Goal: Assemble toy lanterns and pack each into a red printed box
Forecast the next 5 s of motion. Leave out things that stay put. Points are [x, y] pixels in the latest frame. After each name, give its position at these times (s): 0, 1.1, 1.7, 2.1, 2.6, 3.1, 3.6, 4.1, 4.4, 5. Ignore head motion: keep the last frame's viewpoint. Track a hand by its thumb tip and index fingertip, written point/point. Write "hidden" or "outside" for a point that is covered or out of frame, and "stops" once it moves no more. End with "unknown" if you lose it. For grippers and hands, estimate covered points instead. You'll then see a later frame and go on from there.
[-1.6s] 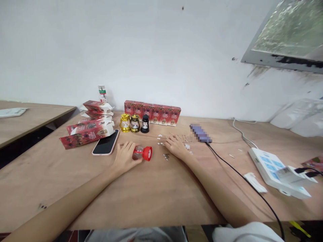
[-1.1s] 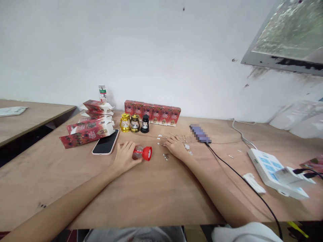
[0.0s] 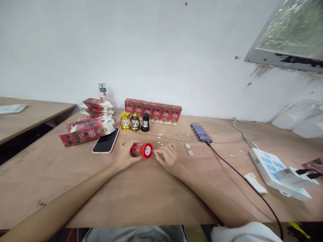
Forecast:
right hand: [156, 151]/[155, 153] [153, 152]/[153, 157] [152, 152]/[152, 155] [152, 152]/[151, 156] [152, 152]/[151, 156] [152, 152]/[150, 156] [188, 135]/[187, 137] [189, 138]/[188, 139] [192, 132]/[190, 133] [192, 130]/[192, 133]

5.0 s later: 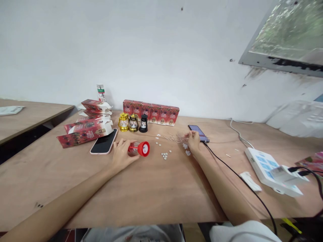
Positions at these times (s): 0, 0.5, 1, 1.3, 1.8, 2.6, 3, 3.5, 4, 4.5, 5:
red toy lantern: [139, 149] [139, 149] [139, 149] [139, 150] [136, 145] [127, 143] [135, 151] [133, 147] [134, 147] stops
left hand: [137, 154]/[136, 142] [137, 154]/[136, 142] [137, 155]/[136, 143] [137, 155]/[136, 143] [139, 151]/[133, 141] [134, 144]/[124, 136] [141, 155]/[138, 147] [141, 149]/[131, 141] [134, 141]/[133, 142] [135, 142]/[134, 143] [135, 141]/[136, 144]
right hand: [189, 130]/[189, 133] [185, 136]/[188, 128] [183, 136]/[183, 128] [184, 135]/[182, 129] [181, 130]/[183, 127] [148, 160]/[146, 150] [144, 162]/[148, 149] [147, 159]/[148, 144] stops

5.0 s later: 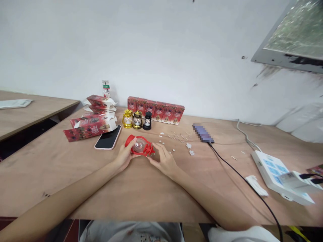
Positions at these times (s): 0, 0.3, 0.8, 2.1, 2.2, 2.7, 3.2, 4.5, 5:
red toy lantern: [139, 146] [140, 146] [139, 145] [155, 141] stops
red printed box: [88, 131] [88, 131] [88, 131] [88, 131] [87, 132] [102, 129] [137, 148] [82, 128] [98, 133]
left hand: [138, 138]/[139, 141] [138, 138]/[139, 140] [136, 138]/[138, 139] [125, 137]/[123, 121] [111, 131]/[107, 116] [115, 130]/[115, 123] [128, 155]/[131, 142] [63, 119]/[56, 120] unknown
right hand: [150, 156]/[152, 143] [151, 156]/[151, 144] [151, 155]/[151, 143] [152, 154]/[150, 148] [153, 154]/[149, 149] [152, 159]/[145, 152] [149, 161]/[148, 151] [121, 126]/[130, 120] [125, 127]/[128, 113]

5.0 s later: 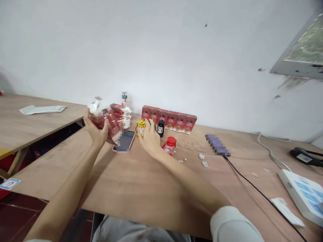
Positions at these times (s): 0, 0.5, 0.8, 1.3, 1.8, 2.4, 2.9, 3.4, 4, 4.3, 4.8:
red toy lantern: [170, 146] [170, 146] [170, 146] [170, 146] [170, 146] [170, 146] [170, 146] [170, 146] [170, 146] [169, 146] [175, 142]
red printed box: [122, 136] [151, 146] [152, 148] [151, 148] [144, 147] [149, 151] [149, 150] [147, 145] [144, 143] [152, 146] [154, 149]
right hand: [141, 131]/[145, 119] [167, 147]/[164, 148] [164, 148]/[156, 142] [162, 149]/[155, 142] [159, 146]/[154, 143] [153, 151]/[155, 144] [152, 151]/[155, 141] [146, 156]/[149, 139] [164, 148]/[156, 135] [170, 152]/[164, 142] [172, 153]/[171, 133]

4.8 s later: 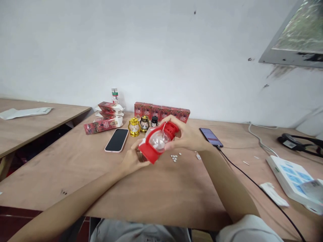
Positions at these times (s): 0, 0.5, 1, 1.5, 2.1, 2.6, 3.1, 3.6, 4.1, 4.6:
red printed box: [146, 148] [149, 150] [150, 149] [152, 147] [150, 150] [150, 151] [151, 149] [206, 104] [194, 121] hidden
right hand: [163, 151]/[161, 130] [157, 143]/[159, 124] [154, 148]/[156, 143] [162, 137]/[155, 123] [151, 143]/[142, 132] [150, 144]/[139, 139] [152, 153]/[144, 131] [209, 112]/[212, 95] [199, 123]/[197, 114] unknown

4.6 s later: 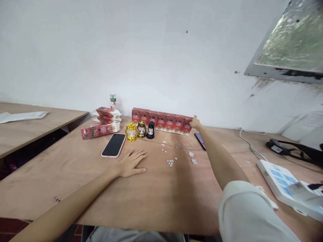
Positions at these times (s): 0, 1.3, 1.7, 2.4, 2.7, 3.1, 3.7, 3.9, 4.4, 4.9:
bright gold toy lantern: [131, 132] [174, 128] [191, 146] [188, 147] [164, 144] [162, 146] [158, 149] [158, 150] [156, 151] [155, 152]
bunch of button batteries: [170, 163] [170, 163] [176, 158] [157, 152] [150, 150] [141, 147] hidden hidden hidden hidden
left hand: [146, 171]/[149, 156] [177, 168]/[166, 144] [183, 165]/[175, 149] [160, 157]/[164, 150] [146, 145]/[148, 140] [142, 150]/[141, 148] [147, 149]/[147, 149] [152, 154]/[152, 154] [150, 152]/[150, 152] [149, 154]/[154, 156]

